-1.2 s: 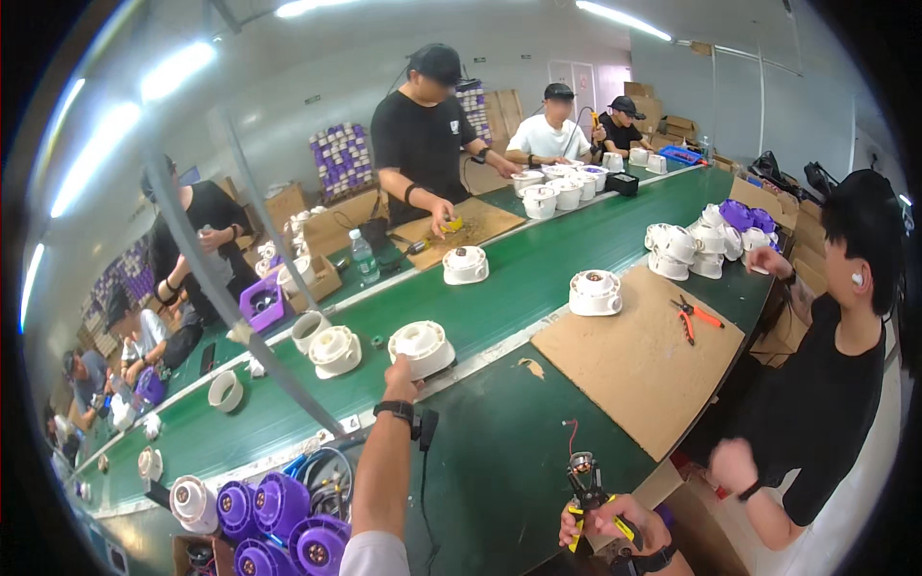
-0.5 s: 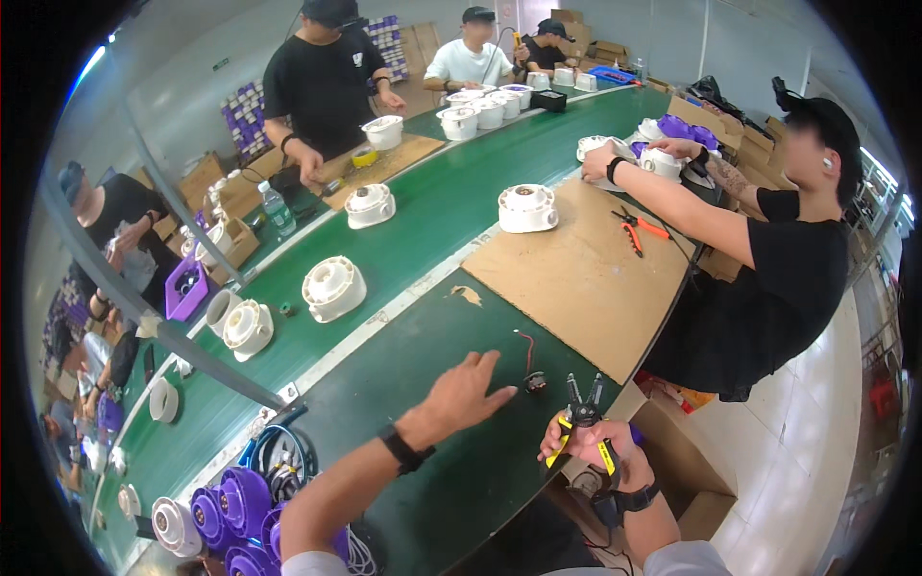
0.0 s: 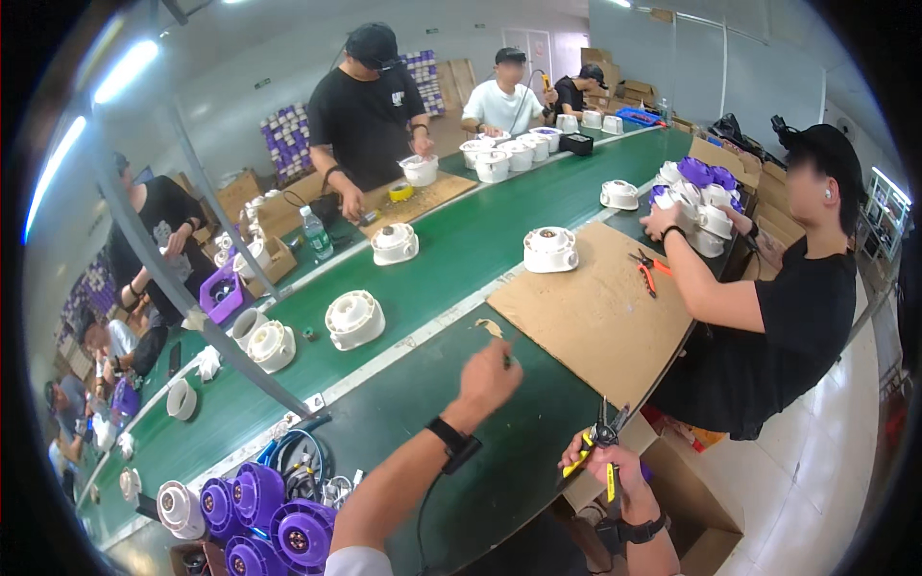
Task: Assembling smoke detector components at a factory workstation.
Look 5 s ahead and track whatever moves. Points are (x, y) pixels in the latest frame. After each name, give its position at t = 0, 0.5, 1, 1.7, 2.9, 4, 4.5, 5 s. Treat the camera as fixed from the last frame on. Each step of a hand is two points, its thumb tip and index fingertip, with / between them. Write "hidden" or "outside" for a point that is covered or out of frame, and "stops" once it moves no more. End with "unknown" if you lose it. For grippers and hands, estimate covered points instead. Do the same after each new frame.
small black component with red wires: (507, 360) (389, 313) (377, 320) (351, 335) stops
yellow-handled wire strippers: (601, 441) (515, 446) (511, 446) (514, 427) (490, 443) stops
left hand: (516, 364)/(504, 354) (393, 318)/(379, 309) (368, 310)/(347, 295) (442, 565)/(427, 563) (451, 465)/(453, 486) (484, 537)/(479, 545) (476, 536)/(467, 542) (485, 510)/(487, 516)
right hand: (597, 456)/(577, 446) (499, 466)/(518, 437) (491, 477)/(507, 442) (509, 444)/(531, 418) (494, 466)/(498, 444) (550, 478)/(545, 470) (602, 436)/(599, 427) (645, 448)/(645, 437)

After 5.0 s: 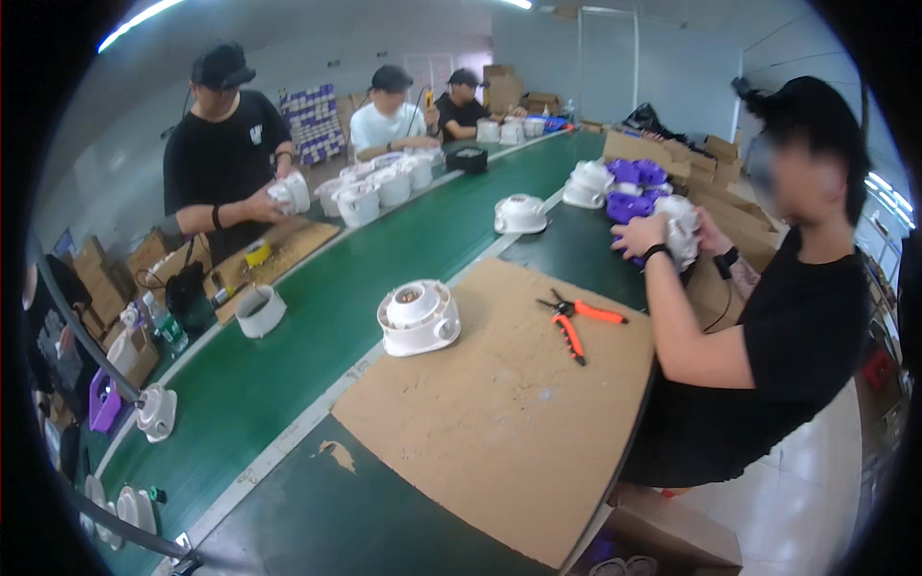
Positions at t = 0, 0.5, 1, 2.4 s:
right hand: (602, 525)/(599, 511) outside outside outside

